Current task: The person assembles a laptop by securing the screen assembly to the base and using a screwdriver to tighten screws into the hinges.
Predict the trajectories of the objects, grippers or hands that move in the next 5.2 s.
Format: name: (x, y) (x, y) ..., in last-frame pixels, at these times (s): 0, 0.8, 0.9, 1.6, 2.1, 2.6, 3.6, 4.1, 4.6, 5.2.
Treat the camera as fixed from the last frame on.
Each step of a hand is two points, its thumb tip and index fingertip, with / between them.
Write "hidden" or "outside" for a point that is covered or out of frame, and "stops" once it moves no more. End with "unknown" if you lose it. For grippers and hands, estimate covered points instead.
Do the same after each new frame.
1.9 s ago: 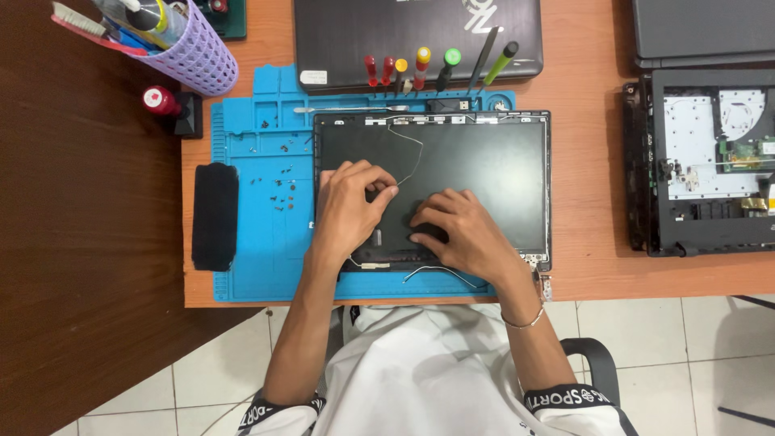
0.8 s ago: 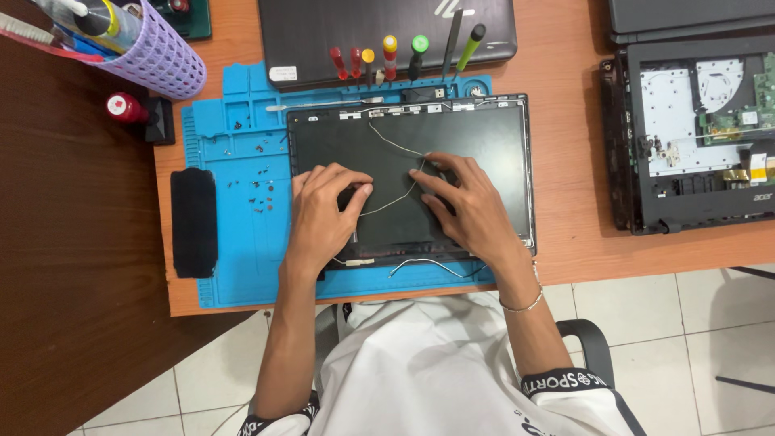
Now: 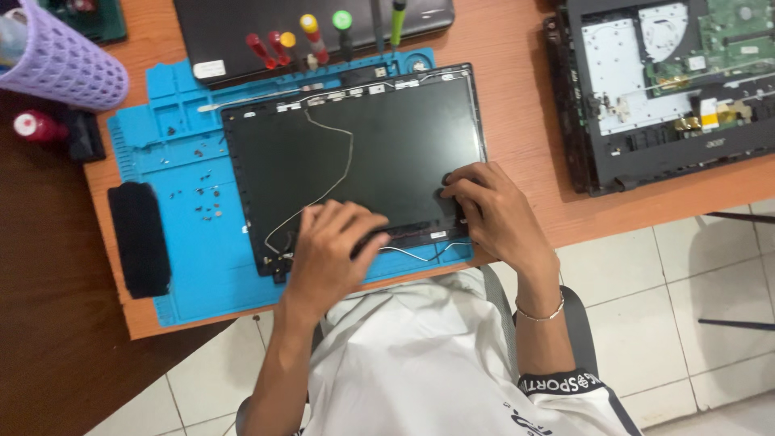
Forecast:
lime-green screwdriver with black cap: (397, 27) (397, 27) (397, 27) (397, 27) (397, 27) (397, 27) outside outside (475, 3) (479, 3)
left hand: (385, 241)/(381, 224) (460, 248)/(457, 237) (459, 247)/(457, 236) (448, 237)/(447, 229) (426, 176)/(420, 175) (399, 16)/outside outside outside outside outside
right hand: (458, 197)/(447, 194) (495, 220)/(491, 205) (495, 220)/(492, 203) (491, 206)/(492, 183) (476, 155)/(479, 126) (439, 75)/(440, 28) (431, 76)/(433, 37) (457, 71)/(466, 32) (462, 68)/(463, 43) (460, 67)/(462, 41)

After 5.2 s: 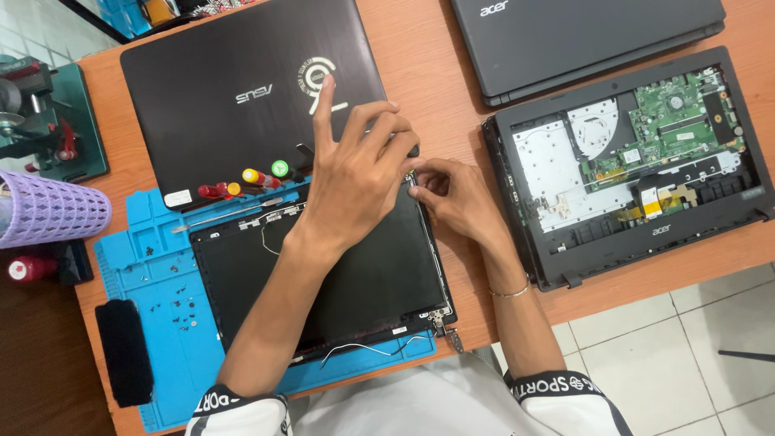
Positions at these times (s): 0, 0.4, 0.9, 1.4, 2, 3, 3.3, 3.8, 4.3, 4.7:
left hand: (414, 160)/(413, 142) (417, 163)/(410, 147) (412, 164)/(412, 154) (414, 163)/(406, 153) (423, 173)/(424, 164) (416, 172)/(418, 163) stops
right hand: (410, 193)/(411, 168) (410, 194)/(412, 176) (413, 193)/(422, 186) (416, 195)/(424, 187) (418, 196)/(430, 195) (418, 195)/(431, 196) (420, 194)/(432, 191) stops

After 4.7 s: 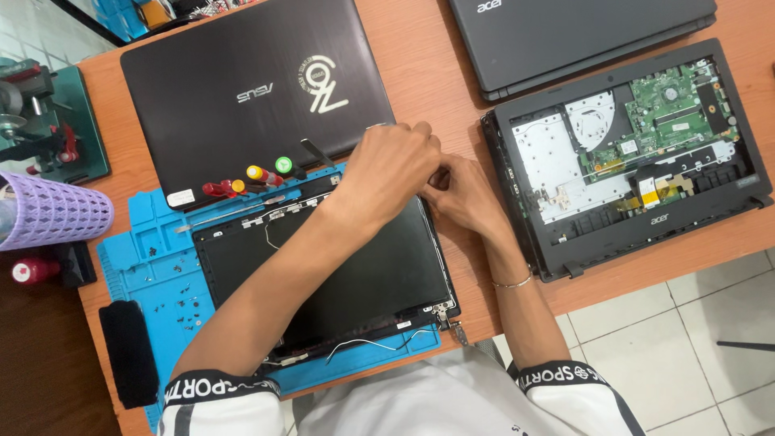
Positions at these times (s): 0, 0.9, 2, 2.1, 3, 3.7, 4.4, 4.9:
left hand: (413, 164)/(415, 152) (407, 165)/(413, 149) (409, 168)/(420, 144) (412, 165)/(420, 146) (421, 171)/(430, 149) (403, 170)/(408, 153) (401, 172)/(405, 152) (377, 174)/(383, 163)
right hand: (413, 188)/(426, 183) (412, 189)/(425, 178) (413, 186)/(424, 177) (414, 186)/(423, 179) (418, 187)/(426, 183) (414, 185)/(422, 178) (410, 188)/(419, 173) (412, 190)/(416, 164)

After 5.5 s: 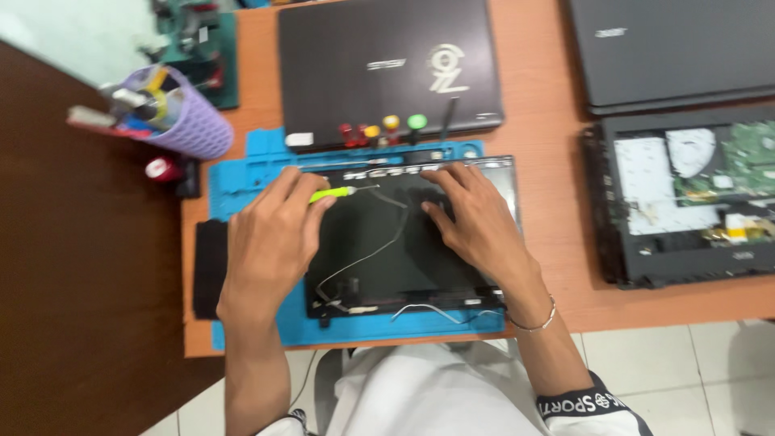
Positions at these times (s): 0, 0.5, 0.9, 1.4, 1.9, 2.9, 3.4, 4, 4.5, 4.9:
lime-green screwdriver with black cap: (337, 193) (240, 238) (243, 238) (237, 236) (259, 191) hidden hidden hidden hidden hidden
left hand: (331, 197)/(321, 190) (232, 246)/(229, 238) (238, 246)/(237, 239) (232, 243)/(230, 239) (259, 191)/(255, 187) (288, 181)/(300, 158) (297, 183)/(298, 164) (301, 166)/(300, 154) (303, 170)/(300, 164) (297, 173)/(302, 153)
right hand: (426, 208)/(426, 175) (335, 239)/(295, 204) (310, 237)/(287, 217) (307, 237)/(289, 210) (325, 226)/(324, 185) (328, 224)/(328, 180) stops

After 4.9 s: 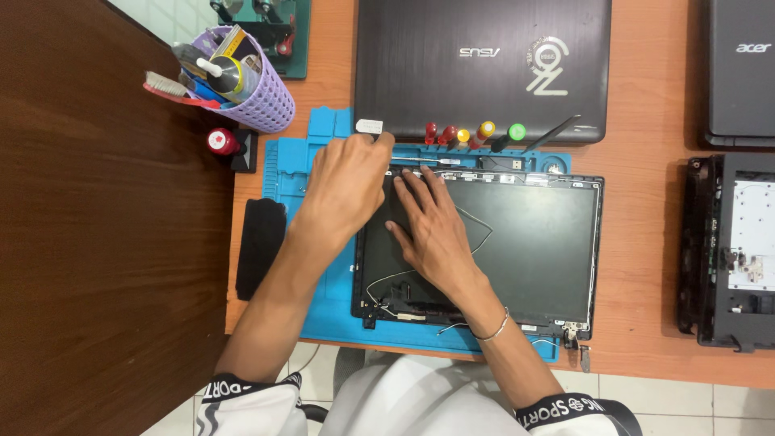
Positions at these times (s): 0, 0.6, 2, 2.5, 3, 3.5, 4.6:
left hand: (369, 170)/(378, 148) (375, 170)/(378, 156) (377, 165)/(379, 152) (425, 182)/(422, 171) (527, 199)/(520, 188) (597, 186)/(616, 160) (607, 174)/(604, 175)

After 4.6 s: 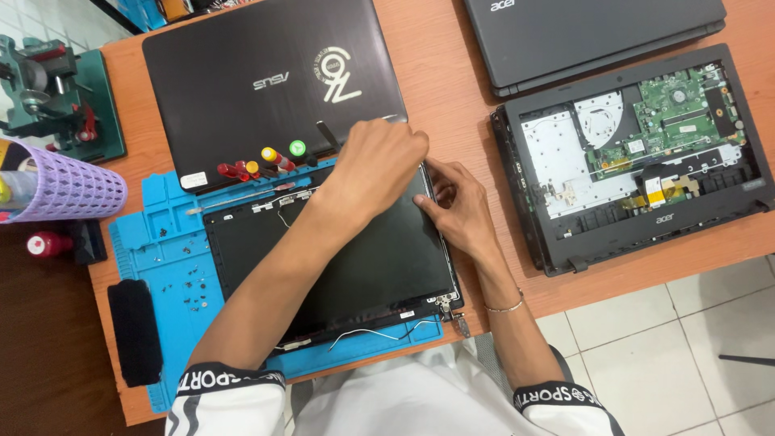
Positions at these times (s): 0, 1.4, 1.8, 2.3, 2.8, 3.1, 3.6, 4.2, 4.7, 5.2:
left hand: (404, 152)/(402, 153) (399, 154)/(398, 152) (396, 153)/(397, 151) (407, 150)/(406, 153) (404, 157)/(406, 158) (421, 162)/(422, 148) (417, 149)/(418, 138) (406, 150)/(410, 140) (405, 143)/(406, 139) (394, 147)/(396, 145)
right hand: (415, 201)/(425, 155) (417, 199)/(424, 156) (417, 200)/(425, 156) (417, 200)/(426, 158) (417, 199)/(426, 159) (417, 195)/(424, 174) (416, 198)/(427, 161) stops

